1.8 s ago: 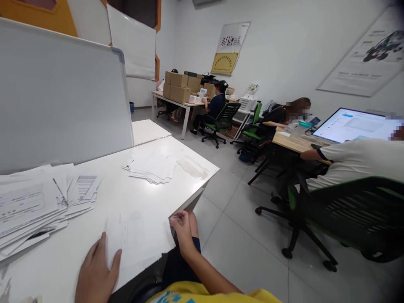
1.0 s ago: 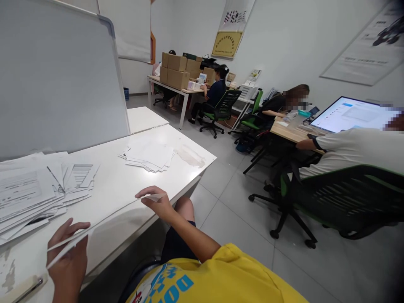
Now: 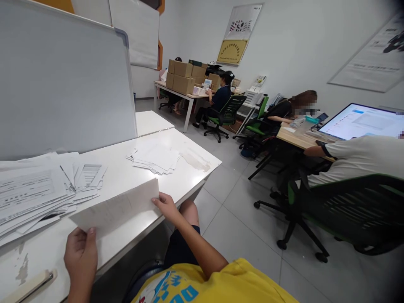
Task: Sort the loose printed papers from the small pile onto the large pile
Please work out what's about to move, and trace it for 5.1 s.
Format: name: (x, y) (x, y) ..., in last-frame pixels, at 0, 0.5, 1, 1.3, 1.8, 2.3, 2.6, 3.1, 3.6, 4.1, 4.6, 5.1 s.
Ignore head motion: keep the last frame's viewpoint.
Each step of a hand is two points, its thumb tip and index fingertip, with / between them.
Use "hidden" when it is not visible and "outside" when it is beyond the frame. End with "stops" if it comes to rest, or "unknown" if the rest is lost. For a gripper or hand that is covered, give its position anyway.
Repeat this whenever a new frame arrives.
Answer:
white printed paper set: (119, 212) (96, 245) (99, 253) (96, 261) (97, 263) (86, 279) (87, 273) (17, 200) (9, 196) stops
beige stapler: (30, 288) (28, 292) (27, 296) (26, 299) (26, 298) outside outside outside outside (15, 302) (16, 302) outside
right hand: (150, 199)/(151, 201) (131, 219)/(132, 219) (137, 234)/(140, 238) (137, 238)/(138, 241) (137, 237)/(140, 240) (126, 246)/(130, 248) (131, 237)/(134, 238) (70, 179)/(79, 176) (163, 166)/(167, 162) (168, 163)/(166, 164) (163, 164)/(166, 159) (164, 164)/(170, 157)

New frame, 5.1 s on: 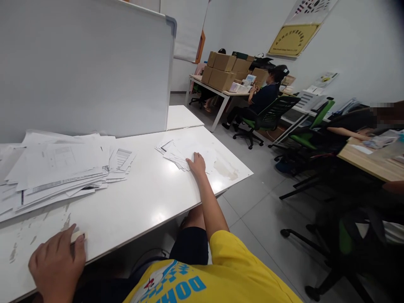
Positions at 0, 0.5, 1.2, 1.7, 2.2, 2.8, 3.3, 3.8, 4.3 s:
white printed paper set: (196, 153) (192, 150) (150, 201) (142, 204) (144, 206) (146, 202) (130, 230) (128, 228) (120, 233)
left hand: (80, 236)/(74, 221) (83, 236)/(75, 221) (129, 192)/(140, 189) (121, 197)/(122, 194) (121, 209)/(123, 191) (120, 211)/(112, 195) (74, 269)/(71, 244) (84, 261)/(76, 243) (82, 259)/(78, 244)
right hand: (187, 158)/(194, 152) (193, 156)/(196, 152) (168, 208)/(166, 191) (159, 218)/(151, 205) (168, 196)/(172, 181) (171, 192)/(171, 191) (154, 215)/(154, 215) (153, 214)/(153, 212) (147, 216)/(147, 216)

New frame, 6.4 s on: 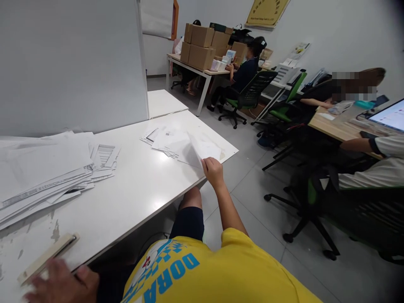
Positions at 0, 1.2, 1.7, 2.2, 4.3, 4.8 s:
white printed paper set: (199, 149) (131, 198) (105, 228) (113, 228) (43, 165) (43, 165)
beige stapler: (48, 258) (48, 258) (48, 259) (58, 256) (53, 254) (53, 254)
right hand: (201, 161)/(200, 166) (158, 181)/(158, 179) (134, 201)/(134, 200) (144, 203)/(141, 201) (198, 175)/(201, 163) (215, 179)/(207, 168)

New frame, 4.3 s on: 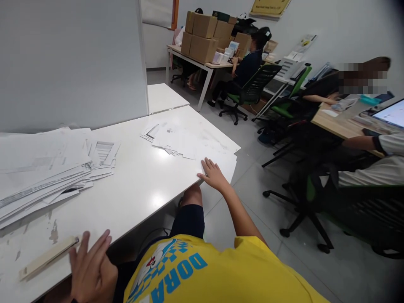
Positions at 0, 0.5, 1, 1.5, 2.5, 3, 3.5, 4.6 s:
white printed paper set: (216, 164) (217, 160) (225, 160) (185, 173) (167, 188) (168, 197) (150, 177) (134, 199)
left hand: (104, 257)/(111, 234) (126, 248)/(137, 235) (138, 240)/(147, 233) (136, 184)/(131, 179) (147, 213)/(147, 194) (153, 215)/(150, 197) (128, 194)/(114, 184) (88, 228)/(73, 215)
right hand: (199, 173)/(202, 161) (216, 177)/(208, 166) (226, 166)/(220, 159) (189, 177)/(181, 170) (179, 185)/(182, 174) (185, 200)/(183, 194) (175, 176)/(175, 169) (165, 185)/(164, 178)

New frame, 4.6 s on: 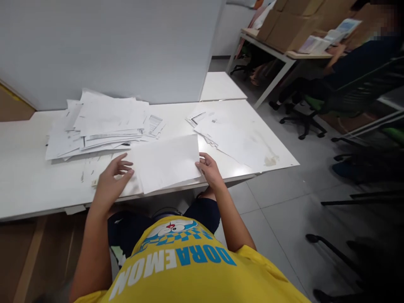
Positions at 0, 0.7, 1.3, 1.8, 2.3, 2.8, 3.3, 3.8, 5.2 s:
white printed paper set: (167, 162) (147, 183) (141, 180) (143, 182) (145, 181) (145, 177) (139, 134) (110, 111) (110, 111)
beige stapler: (106, 179) (114, 181) (113, 182) (112, 182) (112, 182) (115, 183) (111, 182) (108, 180) (108, 178)
left hand: (132, 169)/(125, 156) (116, 194)/(113, 178) (118, 195)/(113, 178) (121, 197)/(112, 179) (120, 197)/(113, 179) (113, 194)/(118, 181) (111, 192)/(113, 180) (111, 189)/(110, 176) (157, 166)/(157, 159)
right hand: (195, 162)/(195, 157) (181, 181)/(181, 172) (176, 181)/(177, 168) (174, 178)/(178, 166) (172, 181)/(178, 167) (174, 182)/(179, 167) (169, 145)/(175, 129) (168, 122)/(174, 109) (170, 190)/(155, 181)

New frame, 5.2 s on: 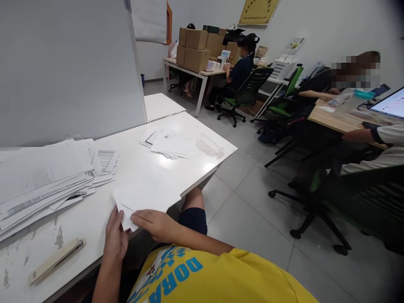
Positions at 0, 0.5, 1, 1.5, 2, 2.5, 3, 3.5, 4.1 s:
white printed paper set: (145, 199) (153, 210) (138, 188) (131, 196) (134, 200) (132, 207) (134, 209) (137, 222) (128, 237)
left hand: (125, 209)/(123, 201) (128, 211)/(127, 209) (119, 202)/(116, 196) (112, 211)/(109, 205) (111, 214)/(103, 211) (104, 226)/(98, 224) (107, 226)/(95, 224) (106, 238)/(89, 230) (91, 274)/(93, 261)
right hand: (148, 229)/(127, 228) (130, 243)/(119, 212) (167, 174)/(173, 153) (163, 183)/(161, 179) (162, 187)/(162, 179) (165, 191)/(161, 188) (166, 192)/(165, 189) (167, 208)/(163, 208) (154, 223)/(148, 216)

